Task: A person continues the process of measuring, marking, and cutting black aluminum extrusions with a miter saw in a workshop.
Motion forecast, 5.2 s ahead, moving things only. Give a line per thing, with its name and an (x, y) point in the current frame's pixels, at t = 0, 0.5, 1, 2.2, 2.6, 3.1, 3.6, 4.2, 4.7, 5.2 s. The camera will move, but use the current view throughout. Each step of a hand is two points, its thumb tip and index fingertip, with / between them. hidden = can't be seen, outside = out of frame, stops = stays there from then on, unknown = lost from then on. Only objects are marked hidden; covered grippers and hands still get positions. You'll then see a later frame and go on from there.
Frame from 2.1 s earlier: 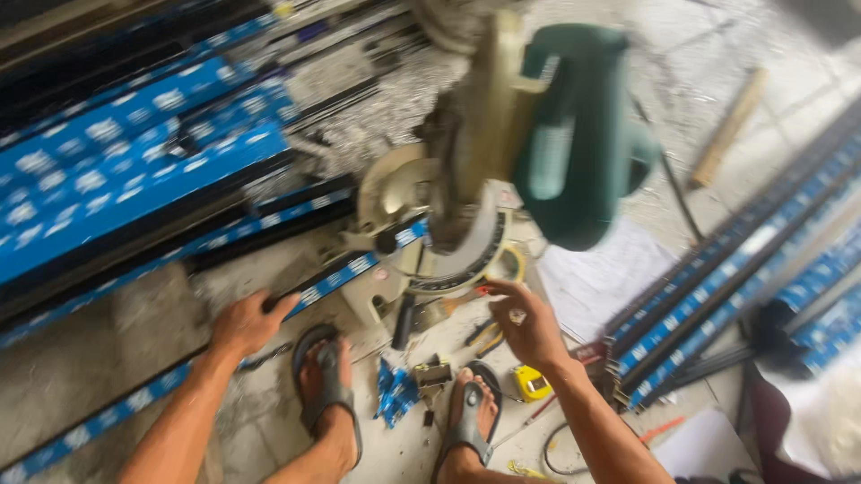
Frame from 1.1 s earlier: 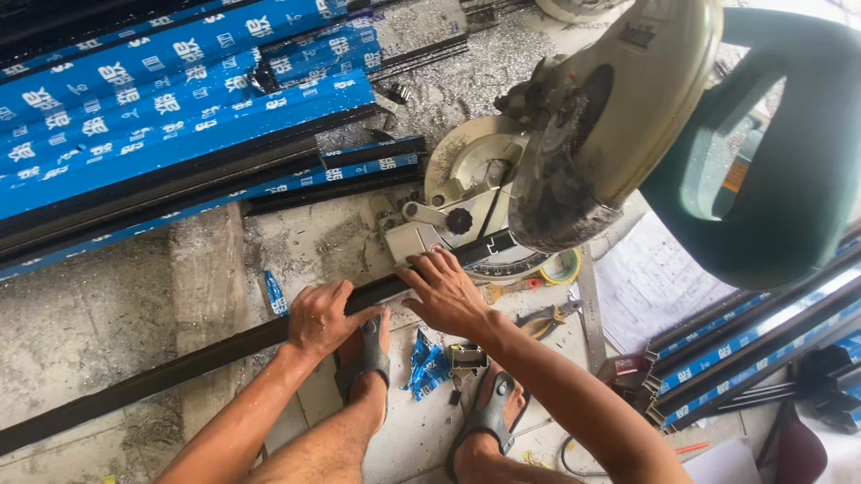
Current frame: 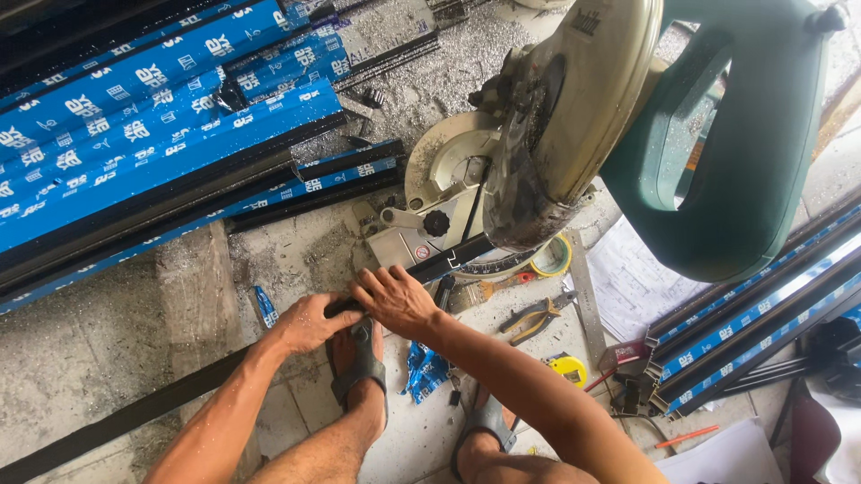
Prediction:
long black aluminum extrusion with blue film: (242, 363) (244, 338) (254, 317) (260, 313) (256, 314) (277, 303) (291, 300) (286, 305) (278, 306) (300, 294)
miter saw with teal handle: (626, 134) (626, 134) (626, 134) (626, 134) (626, 134) (626, 134) (626, 134) (626, 134) (589, 162) (563, 194)
left hand: (369, 314)/(357, 311) (372, 292)/(350, 279) (394, 267)/(370, 244) (397, 266)/(371, 245) (398, 265)/(374, 244) (395, 264)/(371, 242) (398, 265)/(369, 240) (402, 262)/(366, 230) (399, 259)/(362, 224) (402, 259)/(362, 235)
right hand: (356, 308)/(360, 294) (386, 302)/(367, 274) (445, 332)/(440, 291) (426, 278)/(437, 227) (429, 269)/(430, 246) (417, 238)/(437, 217) (427, 236)/(438, 217) (598, 132)/(732, 43) (620, 231)/(766, 110) (539, 312)/(626, 264)

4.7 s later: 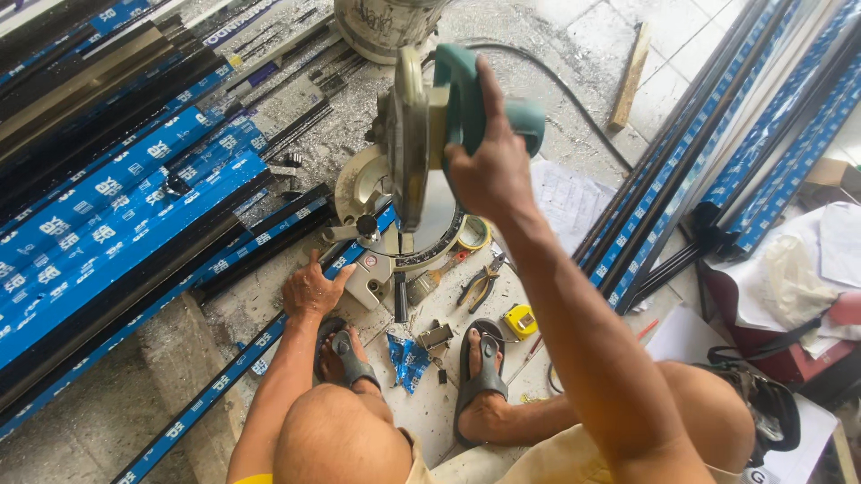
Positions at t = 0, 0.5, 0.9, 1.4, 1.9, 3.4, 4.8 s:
long black aluminum extrusion with blue film: (262, 344) (278, 327) (283, 325) (281, 324) (282, 323) (282, 322) (274, 333)
miter saw with teal handle: (437, 134) (437, 165) (435, 165) (432, 166) (435, 167) (435, 170) (429, 184)
right hand: (454, 157)/(484, 65) (446, 241)/(474, 180) (444, 244)/(470, 189) (443, 249)/(468, 196) (444, 248)/(472, 194) (442, 253)/(468, 205) (439, 263)/(461, 227)

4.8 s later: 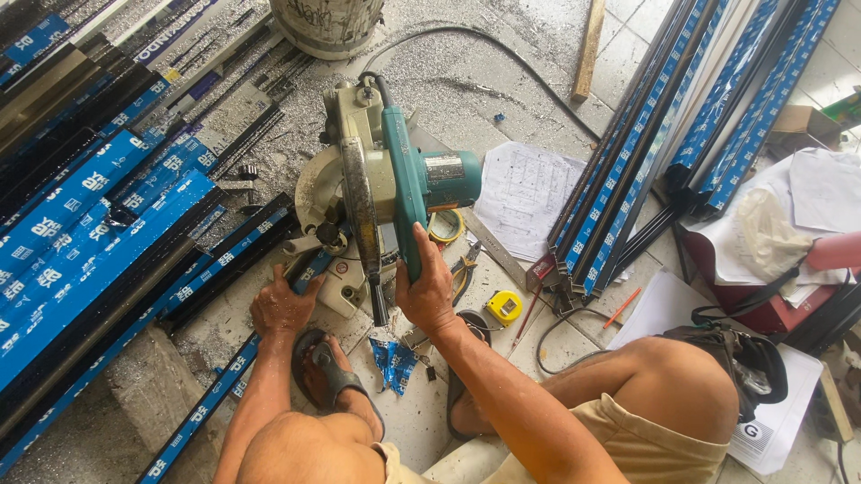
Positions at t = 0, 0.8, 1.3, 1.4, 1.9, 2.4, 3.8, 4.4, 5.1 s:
long black aluminum extrusion with blue film: (245, 358) (245, 356) (236, 365) (225, 378) (201, 409) (194, 411) (204, 417) (196, 419) (196, 425)
miter saw with teal handle: (383, 186) (385, 189) (385, 185) (373, 178) (372, 133) (411, 100) (360, 126) (365, 185) (363, 186)
right hand: (403, 268)/(419, 228) (403, 273)/(418, 237) (401, 273)/(421, 239) (398, 254)/(416, 208) (424, 110)/(438, 84) (340, 209)/(362, 197) (381, 128)/(385, 21) (403, 246)/(425, 183) (396, 267)/(411, 218)

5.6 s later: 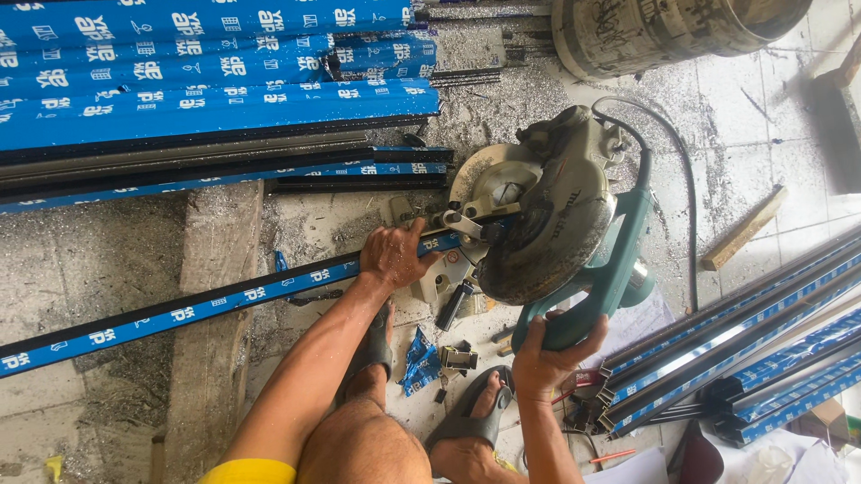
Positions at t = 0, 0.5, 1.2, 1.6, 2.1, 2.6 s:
long black aluminum extrusion with blue film: (249, 292) (247, 294) (272, 289) (268, 292) (289, 289) (375, 300)
miter saw with teal handle: (558, 226) (564, 225) (668, 200) (683, 196) stops
saw clamp with black knob: (488, 233) (488, 233) (488, 233) (488, 233) (483, 225) (458, 227)
left hand: (442, 261)/(421, 231) (445, 260)/(423, 229) (445, 262)/(422, 235) (445, 262)/(422, 237) (445, 259)/(420, 238) (433, 292)/(405, 268)
right hand: (542, 328)/(602, 325) (547, 328)/(611, 320) (745, 240)/outside (599, 291)/(602, 258) (459, 228)/(483, 218) (475, 318)/(459, 313)

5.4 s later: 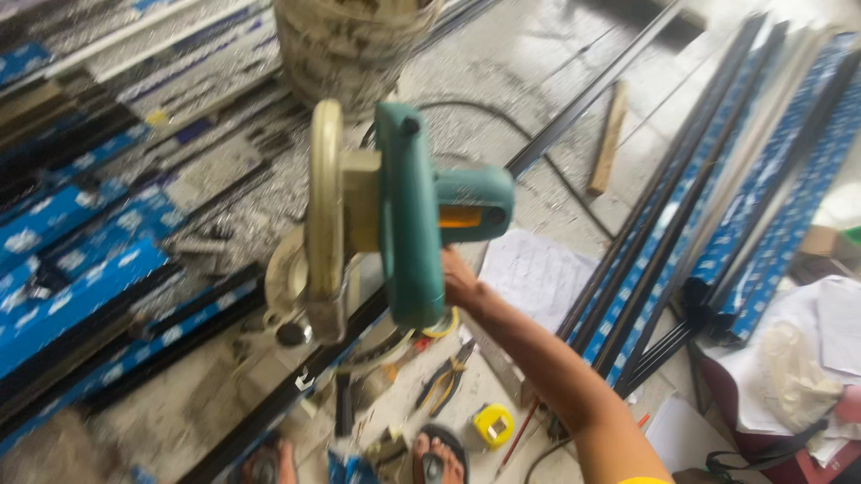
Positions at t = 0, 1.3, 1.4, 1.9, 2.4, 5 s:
long black aluminum extrusion with blue film: (363, 323) (213, 455) (216, 449) (369, 290) stops
yellow tape measure: (492, 425) (492, 422) (494, 419) (374, 458) outside (332, 426)
dark red pencil: (515, 442) (515, 442) (515, 442) (515, 442) (505, 439) (515, 279)
left hand: (277, 442)/(276, 460) outside outside (345, 474)/(319, 428) outside unknown
right hand: (408, 274)/(405, 264) (486, 451)/(496, 406) (484, 446)/(500, 403) outside/(380, 444) (509, 432)/(528, 416) (505, 261)/(502, 264)

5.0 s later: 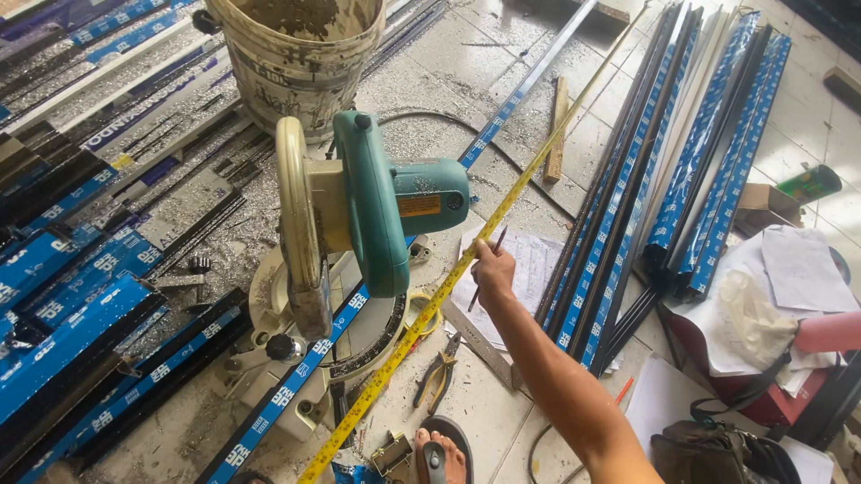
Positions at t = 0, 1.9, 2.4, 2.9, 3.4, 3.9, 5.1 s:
yellow tape measure: (336, 437) (330, 427) (328, 428) outside outside outside outside
dark red pencil: (487, 268) (455, 266) (454, 264) (442, 274) (429, 290) (362, 380) (270, 413)
right hand: (475, 253)/(473, 257) (455, 246)/(448, 244) (454, 245)/(447, 243) (437, 258)/(439, 266) (422, 272)/(424, 271) (371, 364)/(348, 357) (275, 434)/(269, 436)

